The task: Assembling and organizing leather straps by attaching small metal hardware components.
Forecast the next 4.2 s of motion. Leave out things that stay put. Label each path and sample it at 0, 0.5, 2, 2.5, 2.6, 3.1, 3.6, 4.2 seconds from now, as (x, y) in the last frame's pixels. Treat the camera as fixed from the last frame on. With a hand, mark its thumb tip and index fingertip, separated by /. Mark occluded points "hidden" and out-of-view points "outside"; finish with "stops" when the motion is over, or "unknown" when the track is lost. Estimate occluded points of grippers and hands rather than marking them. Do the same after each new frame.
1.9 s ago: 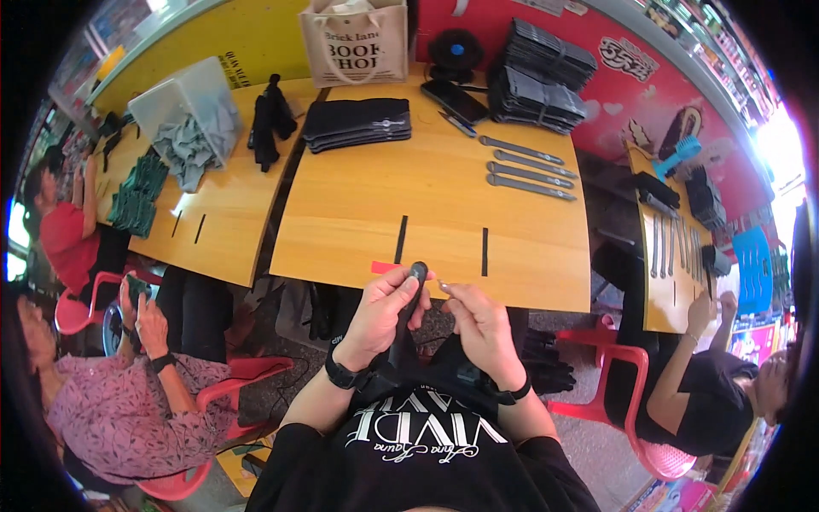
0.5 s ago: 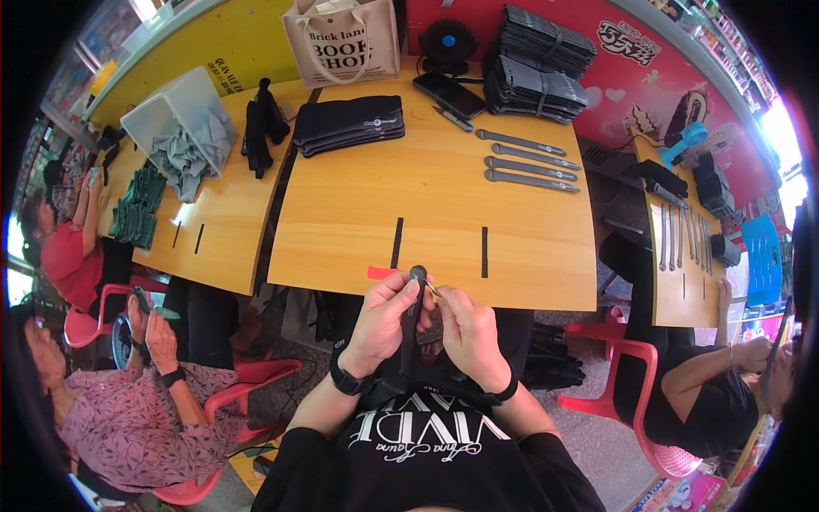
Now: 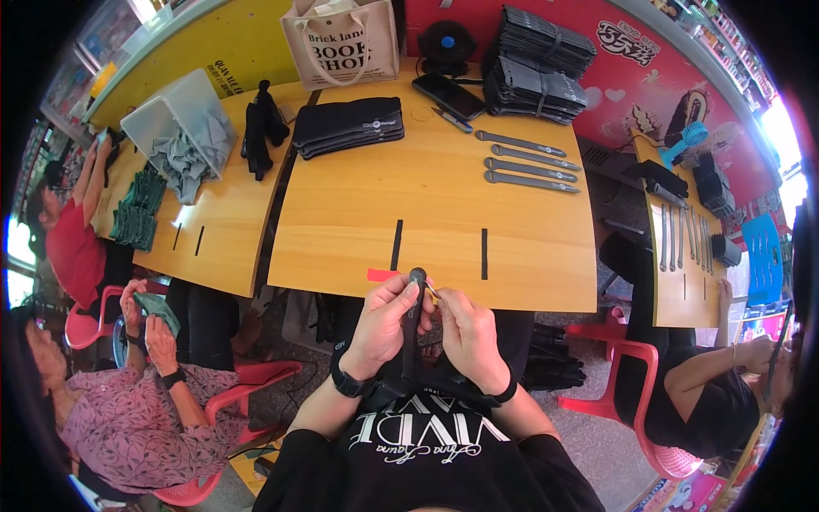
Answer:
gray strap with white logo: (411, 323) (411, 322) (431, 323) (420, 338) (434, 341) (436, 339) (436, 343) (427, 340)
thin metal pick tool: (433, 292) (433, 293) (427, 294) (418, 318) (437, 331) (439, 352) hidden hidden
left hand: (413, 284)/(428, 284) (414, 284)/(429, 283) (432, 299)/(441, 295) (426, 302)/(436, 288) (439, 305)/(448, 292) (444, 310)/(455, 299) (458, 298)/(473, 304) (451, 284)/(468, 290)
right hand: (445, 307)/(440, 299) (445, 308)/(441, 299) (438, 316)/(449, 286) (436, 316)/(445, 300) (452, 322)/(458, 306) (453, 325)/(459, 310) (472, 314)/(468, 305) (467, 302)/(459, 298)

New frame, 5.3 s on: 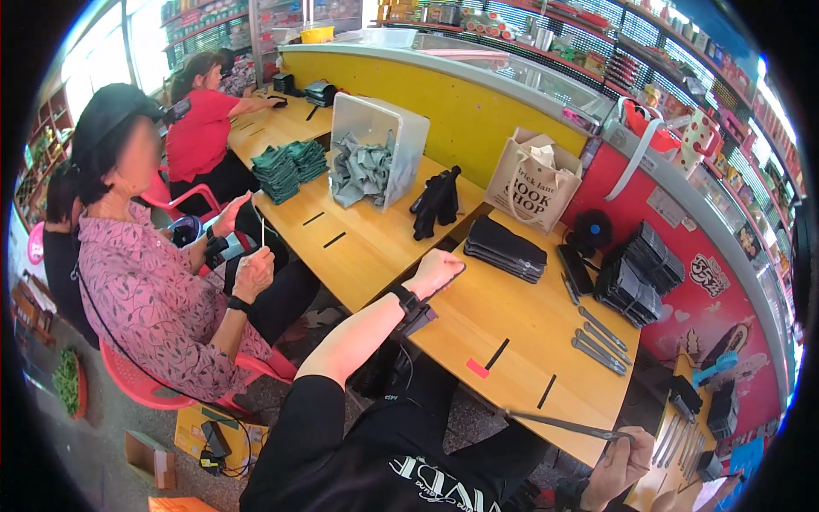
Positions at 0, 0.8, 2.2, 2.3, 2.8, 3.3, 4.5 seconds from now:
gray strap with white logo: (569, 426) (587, 409) (585, 373) (584, 373) (584, 373) (584, 374) (593, 370)
thin metal pick tool: hidden hidden (618, 381) (617, 383) (617, 383) hidden (628, 393)
left hand: (463, 263)/(461, 270) (564, 374)/(556, 382) (568, 353)/(569, 347) (567, 354)/(571, 346) (566, 354)/(570, 348) (568, 355)/(570, 348) (303, 174)/(305, 172)
right hand: (622, 438)/(629, 438) (631, 419)/(633, 421) (609, 388)/(620, 378) (608, 389)/(619, 377) (608, 390)/(617, 380) (609, 390)/(614, 385) (623, 398)/(621, 401)

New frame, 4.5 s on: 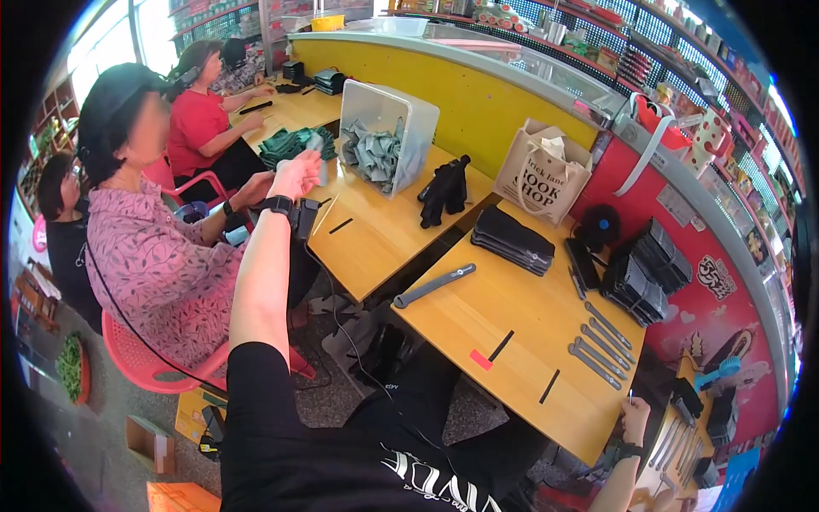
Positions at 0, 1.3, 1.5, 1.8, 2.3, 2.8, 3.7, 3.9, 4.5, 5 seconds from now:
thin metal pick tool: (631, 396) (628, 401) (628, 401) (628, 401) (628, 401) (627, 403) (628, 411) (638, 411) (608, 411) (571, 409)
sheet of gray straps: hidden hidden (340, 81) (340, 81) (340, 81) (340, 81) (271, 169) (275, 172) (515, 387) (535, 376)
left hand: (313, 158)/(316, 156) (341, 165)/(340, 170) (335, 164)/(334, 169) (321, 158)/(319, 162) (286, 153)/(280, 161) (280, 158)/(274, 167) (252, 174)/(249, 161) (248, 167)/(248, 163) (498, 401)/(509, 399) (481, 349)/(485, 351)
right hand: (625, 400)/(623, 403) (623, 407)/(621, 410) (622, 407)/(621, 408) (623, 408)/(621, 409) (623, 408)/(621, 409) (623, 410)/(621, 411) (625, 415)/(622, 422) (631, 416)/(634, 418) (530, 416)/(537, 397) (555, 407)/(556, 400)

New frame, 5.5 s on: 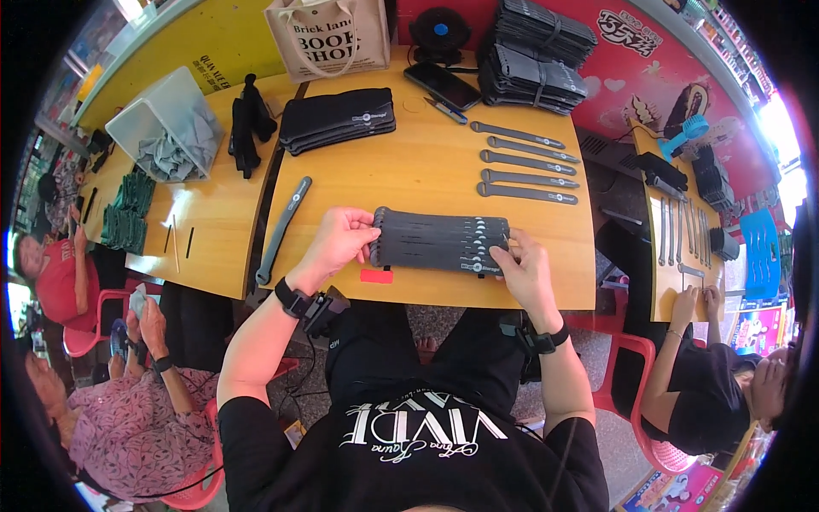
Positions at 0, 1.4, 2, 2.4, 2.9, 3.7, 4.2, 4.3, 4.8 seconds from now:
thin metal pick tool: hidden (494, 249) (496, 232) (520, 249) hidden hidden hidden hidden hidden
sheet of gray straps: (440, 242) (437, 248) (436, 243) (446, 260) (536, 289) (545, 287) (556, 281) stops
left hand: (377, 231)/(378, 227) (369, 231)/(369, 227) (371, 223)/(371, 219) (382, 254)/(381, 243) (487, 288)/(483, 267) (341, 101)/(338, 101) (345, 115)/(343, 102) (346, 113)/(346, 101) (343, 110)/(340, 109)
right hand: (494, 249)/(497, 233) (486, 260)/(500, 235) (487, 250)/(499, 233) (511, 261)/(518, 242) (576, 272)/(580, 256) (581, 273)/(590, 256) (423, 184)/(415, 173) (397, 153)/(385, 141) (372, 139)/(358, 120)

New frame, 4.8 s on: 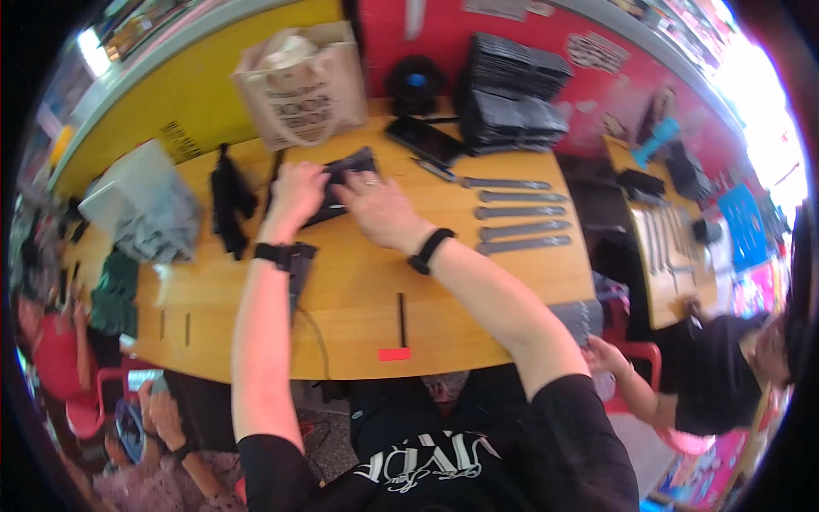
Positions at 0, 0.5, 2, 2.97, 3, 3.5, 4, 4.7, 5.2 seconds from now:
thin metal pick tool: hidden hidden hidden hidden hidden (608, 356) (612, 346) (584, 322) (590, 340)
sheet of black straps: (328, 187) (316, 180) (428, 364) (547, 351) (547, 348) (550, 337) (566, 342) (548, 324) (552, 296)
left hand: (323, 178)/(320, 177) (305, 171)/(302, 173) (400, 405)/(409, 367) (510, 365)/(501, 322) (512, 364)/(503, 320) (510, 349)/(501, 310) (558, 388)/(587, 331) (535, 352)/(571, 318) (545, 331)/(577, 288)
right hand: (359, 209)/(342, 189) (330, 212)/(330, 193) (490, 380)/(487, 384) (588, 353)/(596, 334) (587, 353)/(598, 331) (594, 345)/(597, 347) (595, 352)/(600, 344) (586, 333)/(588, 329) (580, 341)/(578, 339)

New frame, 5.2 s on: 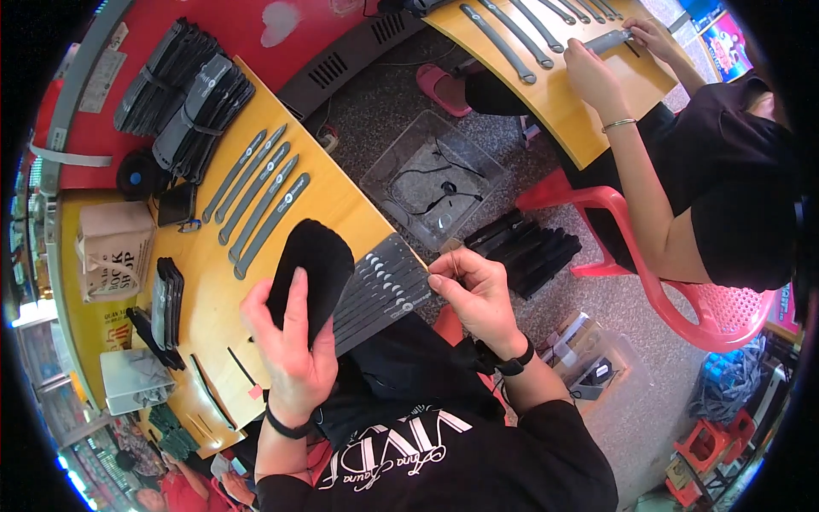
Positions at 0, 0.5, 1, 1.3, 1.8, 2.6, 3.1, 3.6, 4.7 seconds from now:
thin metal pick tool: (456, 265) (464, 263) (465, 269) (450, 273) (450, 273) (451, 278) (443, 290) (438, 290) hidden
sheet of black straps: (305, 284) (360, 309) (360, 306) (353, 300) (355, 311) (355, 304) (345, 315) (346, 315) (351, 309)
left hand: (328, 327)/(300, 272) (367, 349)/(364, 298) (363, 339)/(361, 291) (352, 332)/(350, 285) (363, 342)/(351, 298) (346, 324)/(357, 283) (318, 309)/(354, 283) (326, 305)/(347, 265) (356, 265)/(350, 273)
right hand: (433, 280)/(432, 275) (438, 271)/(434, 273) (430, 289)/(431, 273) (416, 290)/(424, 280) (408, 285)/(424, 281) (409, 290)/(422, 280) (399, 298)/(415, 287) (393, 294)/(411, 289) (409, 305)/(424, 308)

